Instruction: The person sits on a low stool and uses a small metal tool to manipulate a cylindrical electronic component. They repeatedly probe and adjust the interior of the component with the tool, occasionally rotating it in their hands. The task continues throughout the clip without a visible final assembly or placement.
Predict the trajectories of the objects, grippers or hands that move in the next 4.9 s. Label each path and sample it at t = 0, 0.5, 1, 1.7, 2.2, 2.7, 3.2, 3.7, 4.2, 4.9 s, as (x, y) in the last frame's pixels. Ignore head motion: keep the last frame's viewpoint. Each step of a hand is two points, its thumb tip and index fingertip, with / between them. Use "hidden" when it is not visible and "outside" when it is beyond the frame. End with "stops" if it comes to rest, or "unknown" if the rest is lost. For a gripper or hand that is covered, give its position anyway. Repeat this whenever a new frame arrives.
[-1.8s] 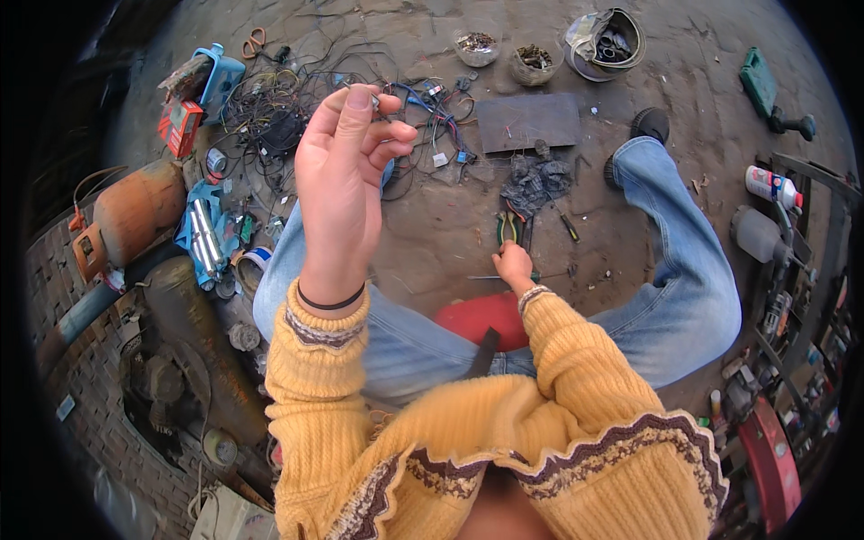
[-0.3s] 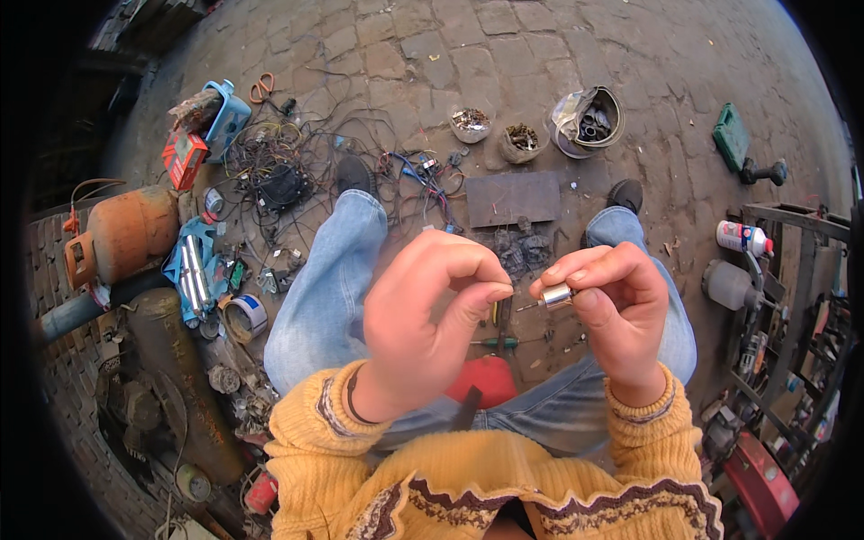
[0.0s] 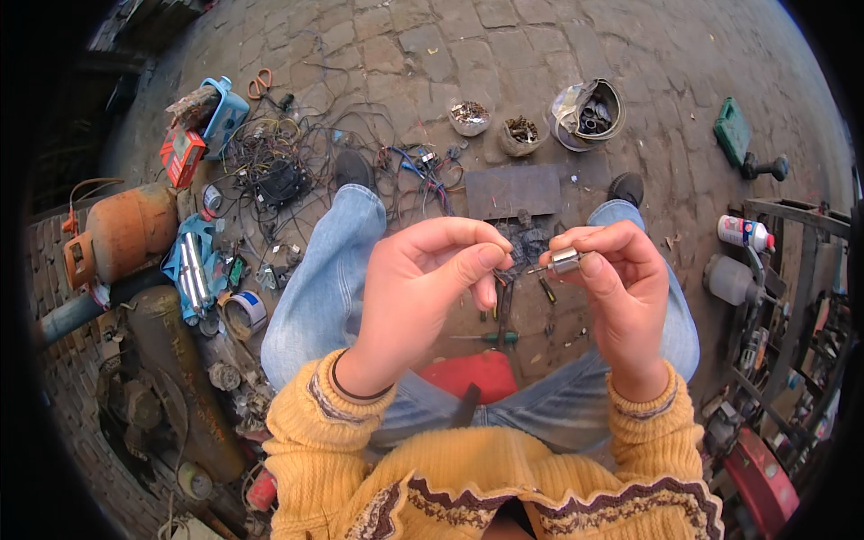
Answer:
small silver cylindrical motor: (564, 261) (618, 223) (612, 232) (574, 275) (557, 267) (564, 280) (564, 282) (561, 271) (566, 268) (566, 275)
left hand: (492, 255)/(500, 245) (474, 203)/(477, 204) (503, 180)/(501, 183) (561, 295)/(573, 249) (549, 291)/(549, 245) (552, 302)/(553, 260) (552, 299)/(553, 263) (551, 285)/(559, 255) (553, 282)/(562, 254) (560, 287)/(562, 265)
right hand: (585, 261)/(577, 245) (640, 221)/(625, 212) (629, 234)/(621, 222) (587, 285)/(595, 263) (581, 283)/(594, 268) (574, 283)/(599, 278) (575, 293)/(596, 283) (566, 284)/(585, 277) (574, 283)/(582, 272) (595, 276)/(588, 280)

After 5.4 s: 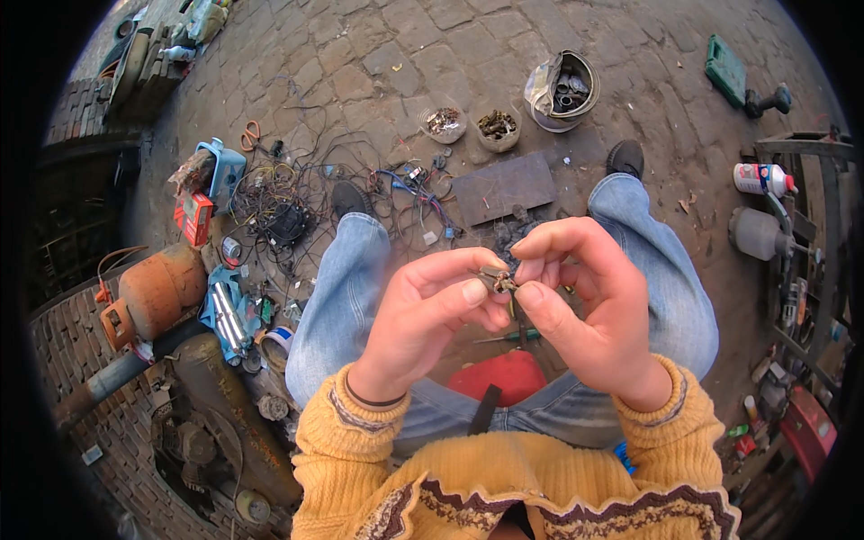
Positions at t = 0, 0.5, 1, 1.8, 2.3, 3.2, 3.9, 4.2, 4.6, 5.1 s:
small silver cylindrical motor: (502, 282) (488, 271) (484, 286) (487, 290) (487, 296) (489, 303) (491, 295) (490, 293) (494, 293) (500, 250)
left hand: (471, 285)/(498, 260) (477, 294)/(483, 252) (490, 310)/(483, 268) (483, 299)/(483, 263) (489, 310)/(477, 283) (486, 313)/(473, 296) (486, 314)/(488, 271) (486, 312)/(487, 269) (483, 314)/(485, 277) (494, 269)/(487, 236)
right hand: (525, 289)/(524, 251) (524, 276)/(523, 264) (515, 279)/(507, 272) (512, 291)/(513, 273) (507, 295)/(508, 279) (517, 299)/(511, 289) (508, 293)/(511, 280) (503, 293)/(509, 280) (511, 290)/(508, 283) (528, 266)/(517, 235)

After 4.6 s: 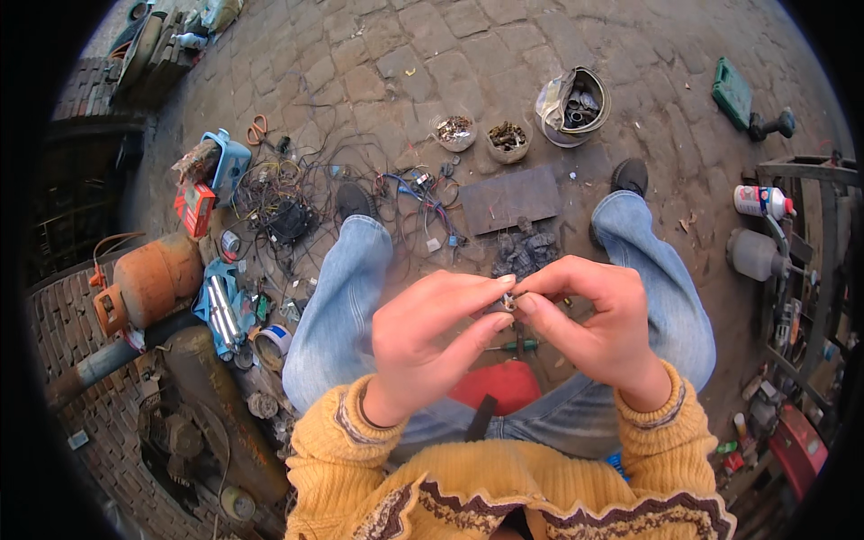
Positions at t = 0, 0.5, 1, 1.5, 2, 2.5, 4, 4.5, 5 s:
small silver cylindrical motor: (509, 301) (516, 260) hidden hidden hidden hidden hidden hidden hidden
green-handled screwdriver: hidden hidden hidden hidden hidden hidden (273, 307) (428, 253) (471, 229)
left hand: (497, 322)/(502, 285) (509, 278)/(506, 245) (544, 155)/(540, 149) (543, 93)/(543, 90) (532, 82)/(525, 77) (522, 143)/(523, 138) (283, 306)/(290, 315) (429, 314)/(447, 282) (325, 228)/(332, 212)
right hand: (526, 299)/(523, 292) (542, 276)/(532, 246) (622, 126)/(590, 106) (600, 77)/(577, 49) (611, 73)/(596, 42) (603, 108)/(560, 93) (435, 238)/(434, 233) (475, 325)/(442, 255) (481, 262)/(468, 226)

